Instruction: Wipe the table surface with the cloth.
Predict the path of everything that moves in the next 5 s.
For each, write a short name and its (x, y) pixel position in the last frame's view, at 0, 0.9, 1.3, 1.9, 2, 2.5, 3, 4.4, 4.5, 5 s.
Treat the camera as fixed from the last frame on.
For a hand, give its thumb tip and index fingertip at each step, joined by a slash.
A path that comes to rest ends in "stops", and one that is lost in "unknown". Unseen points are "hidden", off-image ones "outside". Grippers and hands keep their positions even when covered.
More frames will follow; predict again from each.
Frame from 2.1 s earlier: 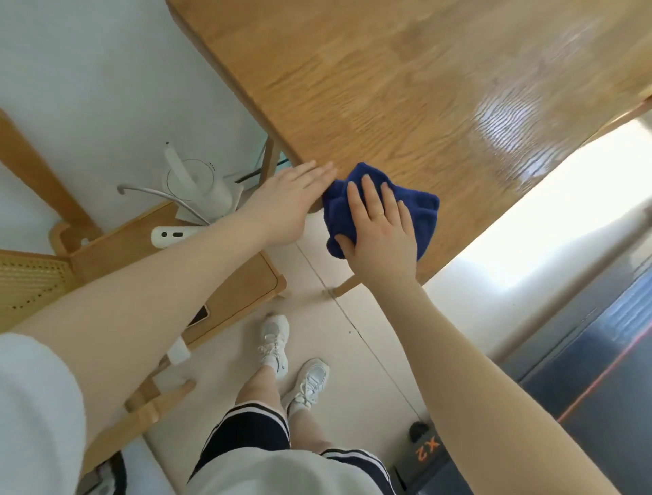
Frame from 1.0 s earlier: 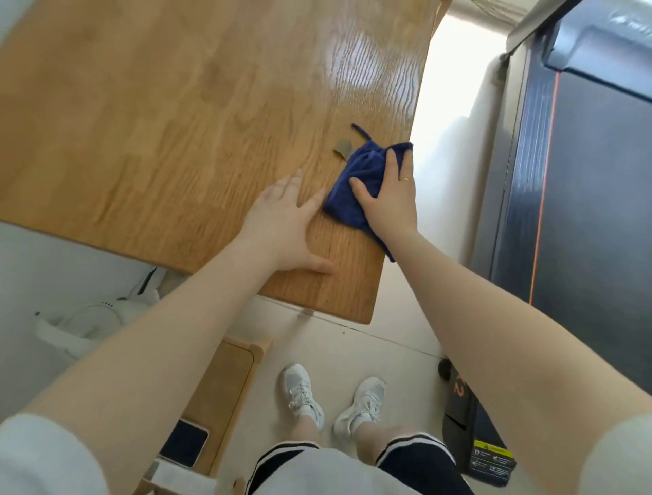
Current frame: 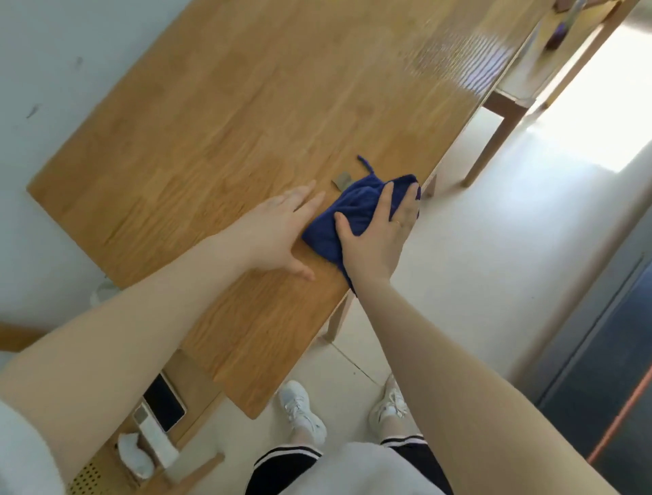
blue cleaning cloth: (357, 217) (413, 153) (473, 70) (502, 30) (496, 48) (526, 10) outside outside outside outside
left hand: (319, 276)/(323, 185) (404, 159)/(385, 106) (410, 143)/(418, 48) (442, 113)/(424, 43) (461, 83)/(429, 42) (498, 37)/outside (495, 39)/outside outside outside outside
right hand: (338, 208)/(391, 180) (396, 145)/(446, 120) (461, 49)/(513, 27) (488, 19)/outside (480, 40)/(524, 10) outside (504, 7)/outside outside outside outside

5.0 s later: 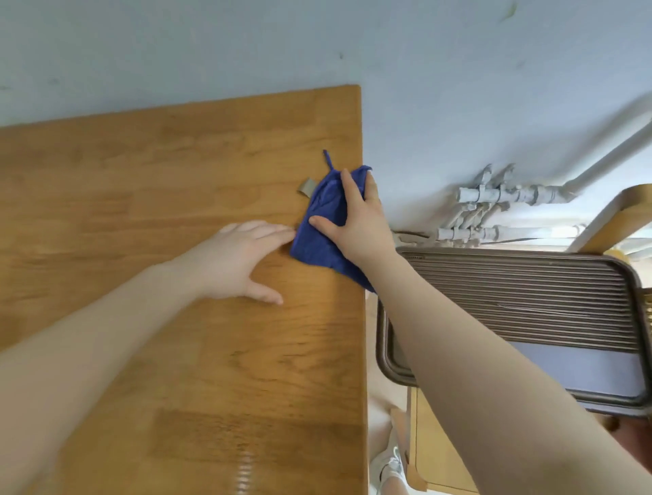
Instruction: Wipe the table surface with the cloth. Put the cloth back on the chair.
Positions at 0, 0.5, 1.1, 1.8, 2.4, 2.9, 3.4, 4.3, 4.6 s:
blue cleaning cloth: (330, 221) (330, 155) (336, 131) (338, 222) outside outside outside outside outside
left hand: (297, 313)/(300, 225) (293, 224)/(302, 127) (292, 223)/(301, 127) (292, 223)/(277, 123) (335, 494)/(344, 422) outside outside outside outside
right hand: (311, 213)/(344, 164) (313, 149)/(336, 107) (318, 124)/(339, 89) (322, 211)/(352, 166) outside/(351, 449) outside outside outside outside

